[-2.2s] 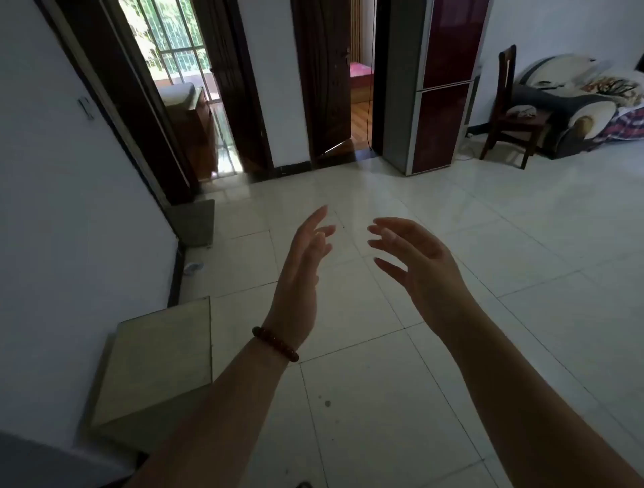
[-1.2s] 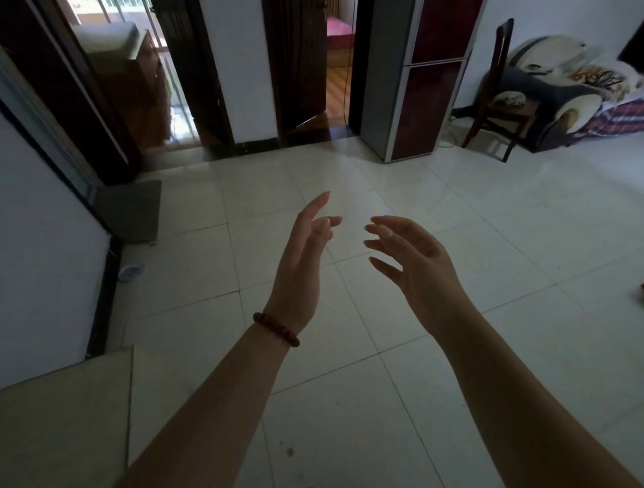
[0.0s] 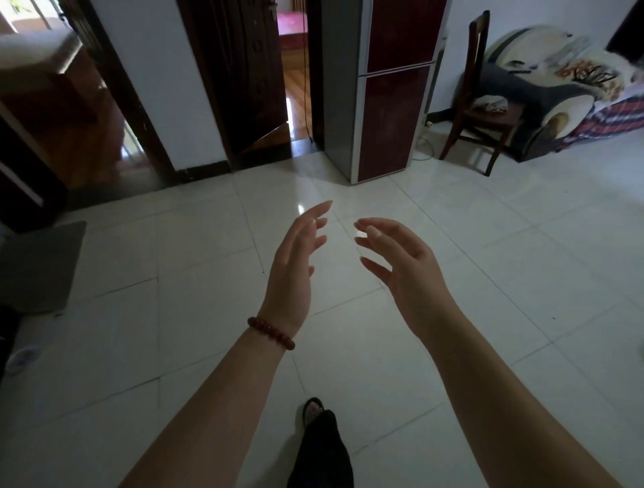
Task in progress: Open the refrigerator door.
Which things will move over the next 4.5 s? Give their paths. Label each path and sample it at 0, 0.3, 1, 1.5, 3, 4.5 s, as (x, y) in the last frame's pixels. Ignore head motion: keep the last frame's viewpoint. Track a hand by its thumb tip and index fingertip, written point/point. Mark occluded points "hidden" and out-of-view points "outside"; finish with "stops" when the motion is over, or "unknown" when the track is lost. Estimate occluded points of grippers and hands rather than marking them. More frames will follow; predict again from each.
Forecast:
left hand: (313, 220)/(335, 201) (301, 118)/(318, 112) (377, 47)/(382, 45) (388, 33)/(391, 33) outside outside
right hand: (370, 232)/(356, 224) (349, 128)/(339, 129) (399, 58)/(392, 61) (406, 41)/(399, 44) outside (358, 12)/(354, 6)

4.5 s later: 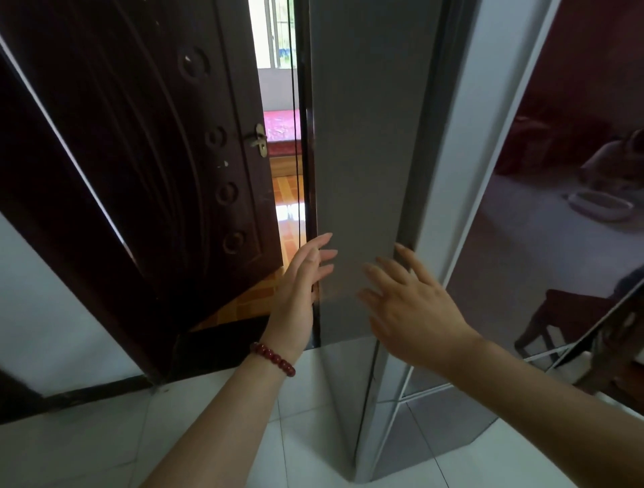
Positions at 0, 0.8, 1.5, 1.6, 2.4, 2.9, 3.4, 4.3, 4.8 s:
maroon upper refrigerator door: (548, 191) (595, 191) (574, 197) (588, 202) outside (639, 262) (630, 271) outside outside
left hand: (317, 246)/(337, 232) (352, 299)/(361, 269) (352, 378)/(359, 324) (354, 387)/(360, 328) outside/(441, 423) (357, 402)/(370, 345) (361, 335)/(377, 306) outside/(625, 472) outside
right hand: (380, 327)/(369, 302) (391, 322)/(381, 302) (391, 330)/(387, 318) (399, 344)/(392, 330) outside/(425, 441) (384, 394)/(366, 349) (391, 370)/(380, 330) outside outside

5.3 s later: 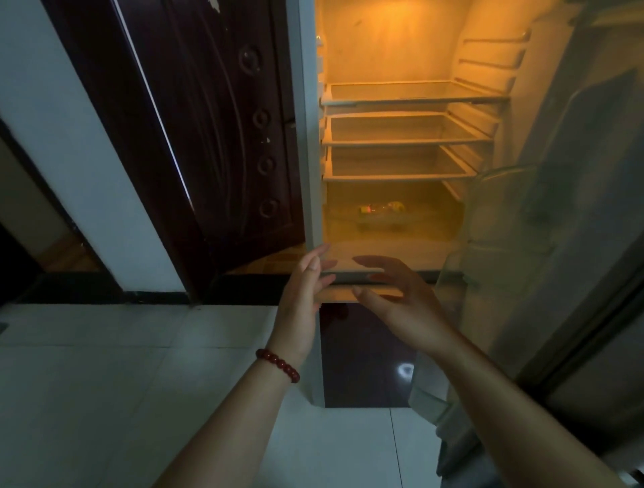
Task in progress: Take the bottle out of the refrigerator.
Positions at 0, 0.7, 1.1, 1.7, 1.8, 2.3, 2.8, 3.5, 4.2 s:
maroon upper refrigerator door: (563, 236) (619, 256) (543, 237) stops
left hand: (318, 253)/(334, 241) (384, 249)/(400, 240) (374, 198)/(387, 198) (361, 175)/(373, 174) (360, 175)/(371, 173) (391, 171)/(399, 169) (404, 206)/(401, 194) (396, 225)/(389, 207) (395, 235)/(386, 212)
right hand: (353, 286)/(355, 255) (423, 281)/(427, 251) (394, 223)/(402, 203) (376, 197)/(383, 181) (375, 196)/(382, 180) (408, 201)/(414, 186) (403, 216)/(407, 196) (398, 227)/(400, 204) (402, 233)/(400, 211)

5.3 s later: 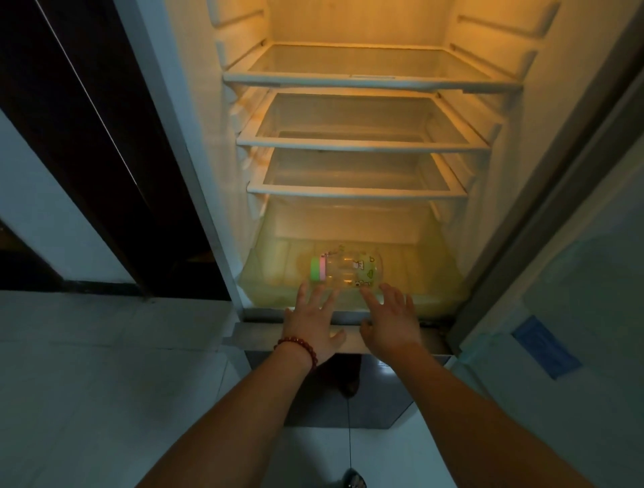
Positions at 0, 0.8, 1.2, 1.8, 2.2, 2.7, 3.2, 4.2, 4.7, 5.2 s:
clear bottle with green cap: (346, 269) (346, 269) (346, 269) (346, 269) (346, 269) (339, 271) (340, 265) (336, 238) (352, 257) (365, 261)
left hand: (345, 331)/(337, 285) (338, 303)/(337, 260) (331, 270)/(324, 240) (331, 256)/(321, 229) (328, 256)/(319, 233) (327, 258)/(320, 235) (324, 257)/(318, 232) (316, 262)/(306, 217) (325, 287)/(314, 234) (332, 303)/(327, 246)
right hand: (365, 318)/(363, 281) (363, 290)/(368, 260) (353, 261)/(357, 235) (344, 290)/(332, 254) (343, 294)/(328, 259) (345, 292)/(327, 257) (349, 285)/(328, 246) (335, 272)/(347, 210) (339, 277)/(372, 223) (350, 278)/(392, 224)

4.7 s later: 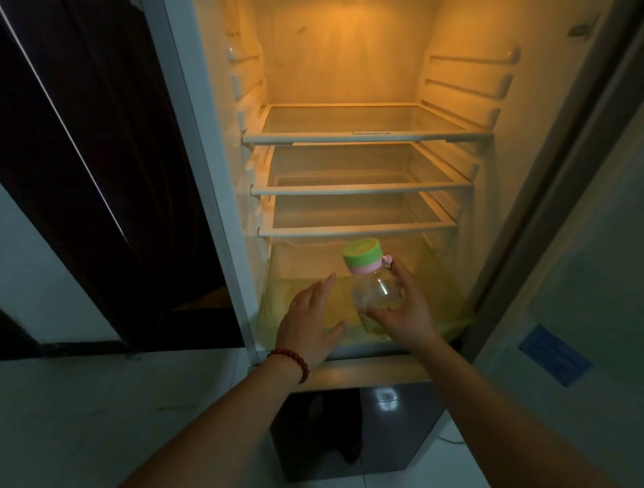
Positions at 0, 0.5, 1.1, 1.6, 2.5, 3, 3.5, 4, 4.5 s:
translucent yellow-green crisper drawer: (360, 292) (360, 292) (358, 292) (356, 279) (349, 264) stops
clear bottle with green cap: (373, 288) (388, 291) (386, 277) (382, 262) (378, 244) (381, 245) (386, 254) (388, 254) (373, 264)
left hand: (348, 320)/(332, 270) (353, 335)/(343, 280) (336, 320)/(345, 275) (335, 298)/(339, 257) (332, 269)/(329, 238) (338, 294)/(344, 266) (338, 310)/(341, 274) (334, 311)/(343, 273) (330, 303)/(327, 264)
right hand: (360, 308)/(384, 255) (372, 309)/(403, 255) (371, 295)/(401, 244) (368, 280)/(397, 234) (367, 264)/(394, 217) (368, 263)/(394, 219) (373, 275)/(399, 230) (375, 274)/(400, 229) (359, 286)/(384, 237)

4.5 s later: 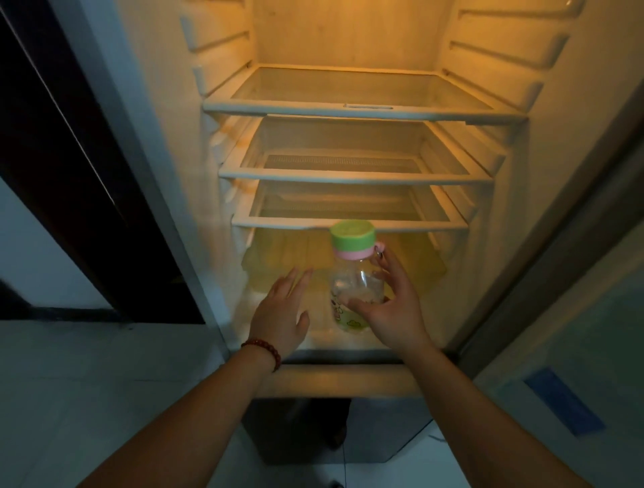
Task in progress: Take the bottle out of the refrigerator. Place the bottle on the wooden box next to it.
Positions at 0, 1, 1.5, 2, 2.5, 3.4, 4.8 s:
clear bottle with green cap: (356, 276) outside outside outside hidden hidden hidden
left hand: (308, 310)/(308, 264) outside outside unknown
right hand: (339, 299)/(375, 242) outside outside outside unknown

